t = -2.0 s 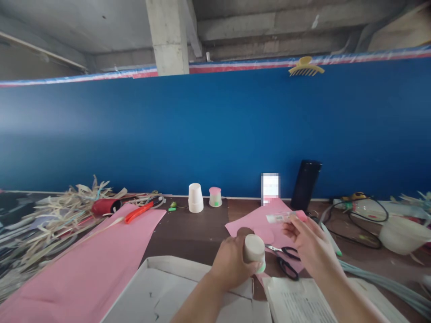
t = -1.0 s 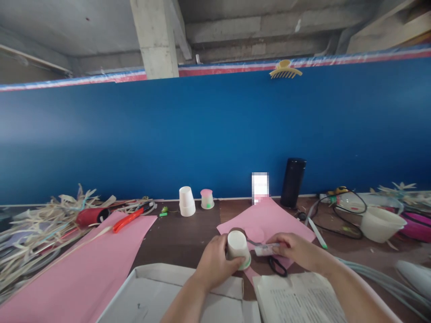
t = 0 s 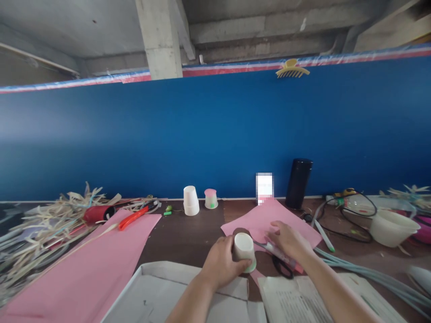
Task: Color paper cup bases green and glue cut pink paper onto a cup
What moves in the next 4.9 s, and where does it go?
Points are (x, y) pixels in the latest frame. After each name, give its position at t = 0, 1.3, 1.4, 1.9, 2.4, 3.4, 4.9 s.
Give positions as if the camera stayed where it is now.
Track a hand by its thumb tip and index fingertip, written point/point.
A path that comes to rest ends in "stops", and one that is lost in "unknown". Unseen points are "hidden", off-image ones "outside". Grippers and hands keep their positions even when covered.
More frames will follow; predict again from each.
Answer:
white paper cup with green rim: (244, 251) (247, 258) (248, 259) (249, 260) (249, 258) stops
pink paper circle: (259, 236) (245, 242) (245, 243) (247, 243) (248, 242) (246, 243) (244, 239)
left hand: (250, 263)/(240, 245) (251, 267)/(240, 235) (251, 267)/(233, 228) (252, 268)/(238, 226) (252, 268)/(246, 228) (252, 268)/(247, 227) (253, 263)/(239, 221)
right hand: (268, 230)/(271, 223) (256, 238)/(255, 227) (256, 240)/(256, 228) (256, 238)/(258, 227) (255, 238)/(258, 226) (266, 253)/(246, 242) (266, 254)/(248, 248)

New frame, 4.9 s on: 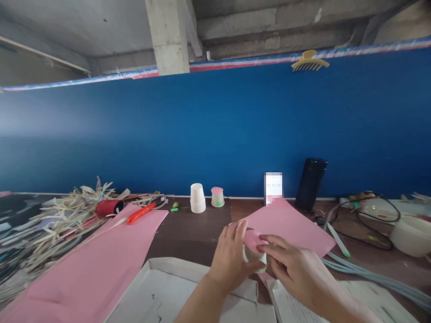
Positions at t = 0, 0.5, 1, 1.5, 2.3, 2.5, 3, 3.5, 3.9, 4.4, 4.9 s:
white paper cup with green rim: (256, 257) (258, 254) (257, 252) (257, 255) (257, 253) (256, 253) (255, 250) (252, 247) stops
pink paper circle: (253, 240) (256, 234) (256, 234) (256, 234) (256, 235) (255, 235) (253, 233) (252, 232) (250, 232) stops
left hand: (263, 264)/(248, 221) (253, 245)/(255, 243) (252, 245)/(257, 240) (252, 245)/(257, 240) (251, 243)/(254, 229) (251, 243)/(255, 228) (254, 248)/(240, 220) (256, 252)/(246, 237) (255, 253)/(246, 240) (250, 251)/(244, 240) (254, 255)/(241, 223)
right hand: (277, 257)/(257, 249) (275, 253)/(255, 239) (272, 247)/(258, 231) (259, 243)/(256, 224) (262, 240)/(257, 226) (261, 241)/(255, 228) (262, 241)/(256, 228) (263, 243)/(254, 232) (261, 242)/(252, 237) stops

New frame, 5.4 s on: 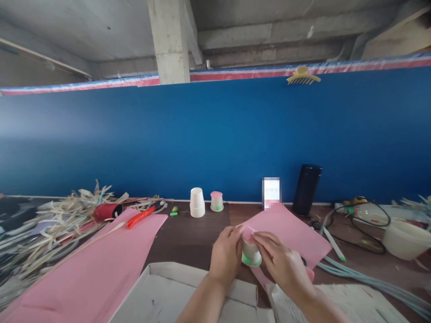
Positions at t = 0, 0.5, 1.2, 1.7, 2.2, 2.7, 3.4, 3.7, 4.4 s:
pink paper circle: (249, 234) (249, 235) (248, 233) (248, 232) (252, 233) (250, 235) (253, 237) (259, 225) (252, 229)
left hand: (240, 240)/(246, 226) (240, 235)/(246, 230) (239, 235)/(245, 231) (239, 235)/(246, 232) (245, 239)/(249, 227) (246, 241)/(251, 238) (249, 244)/(257, 239) (242, 236)/(241, 225) (254, 238)/(250, 246)
right hand: (261, 244)/(252, 238) (261, 242)/(252, 231) (258, 243)/(251, 233) (258, 242)/(252, 234) (265, 244)/(256, 236) (260, 250)/(255, 237) (258, 241)/(263, 253) (265, 235)/(266, 243) (258, 239)/(261, 252)

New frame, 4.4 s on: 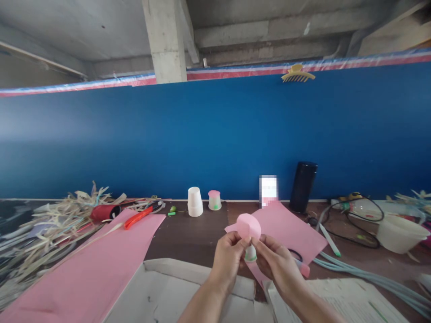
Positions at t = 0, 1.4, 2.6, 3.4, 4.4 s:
pink paper circle: (249, 227) (242, 230) (245, 237) stops
left hand: (251, 236)/(247, 243) (245, 235)/(237, 244) stops
right hand: (254, 237)/(257, 249) (249, 249)/(255, 225) (249, 246)/(255, 224) (250, 246)/(255, 224) (251, 247)/(247, 230)

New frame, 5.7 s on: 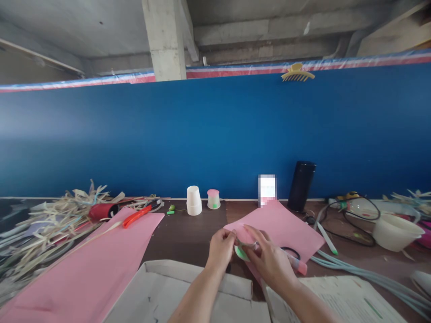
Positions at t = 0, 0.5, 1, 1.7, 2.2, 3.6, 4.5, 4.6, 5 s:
pink paper circle: (243, 234) (244, 234) (244, 234) (245, 230) (243, 228) (241, 224) (248, 227) stops
left hand: (236, 230)/(235, 240) (241, 231)/(237, 240) (249, 237)/(238, 240) (246, 237)/(235, 234) (244, 236)/(237, 228) (242, 230)/(240, 236) (249, 236)/(247, 243) stops
right hand: (250, 244)/(246, 227) (249, 244)/(246, 228) (249, 244)/(246, 227) (247, 241)/(255, 220) (247, 240)/(254, 220) (255, 232)/(255, 228) (254, 234)/(259, 245) stops

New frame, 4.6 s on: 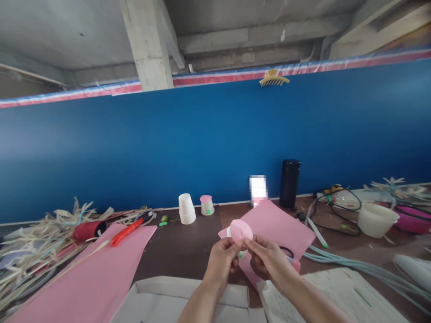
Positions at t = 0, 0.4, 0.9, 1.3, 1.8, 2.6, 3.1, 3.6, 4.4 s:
white paper cup with green rim: (240, 249) (240, 249) (240, 249) (236, 242) (236, 241) (227, 228) stops
pink paper circle: (240, 231) (240, 233) (243, 232) (243, 232) (242, 239) (241, 251) (241, 254) (245, 260) (243, 258)
glue tube with pink cap: (294, 263) (294, 263) (294, 263) (294, 263) (294, 263) (277, 257) (280, 256) (275, 234) (257, 237)
left hand: (241, 240)/(241, 248) (240, 240)/(243, 248) (238, 237)/(238, 242) (234, 244)/(244, 233) (236, 241)/(241, 241) (237, 258)/(245, 254) (235, 251)/(238, 252) (237, 249)/(238, 247) (232, 255)/(240, 255)
right hand: (246, 237)/(252, 248) (246, 237)/(253, 249) (248, 236)/(254, 247) (250, 237)/(254, 247) (255, 232)/(262, 245) (274, 247)/(273, 237) (286, 260)/(281, 252) (269, 230)/(276, 240) (254, 236)/(256, 238)

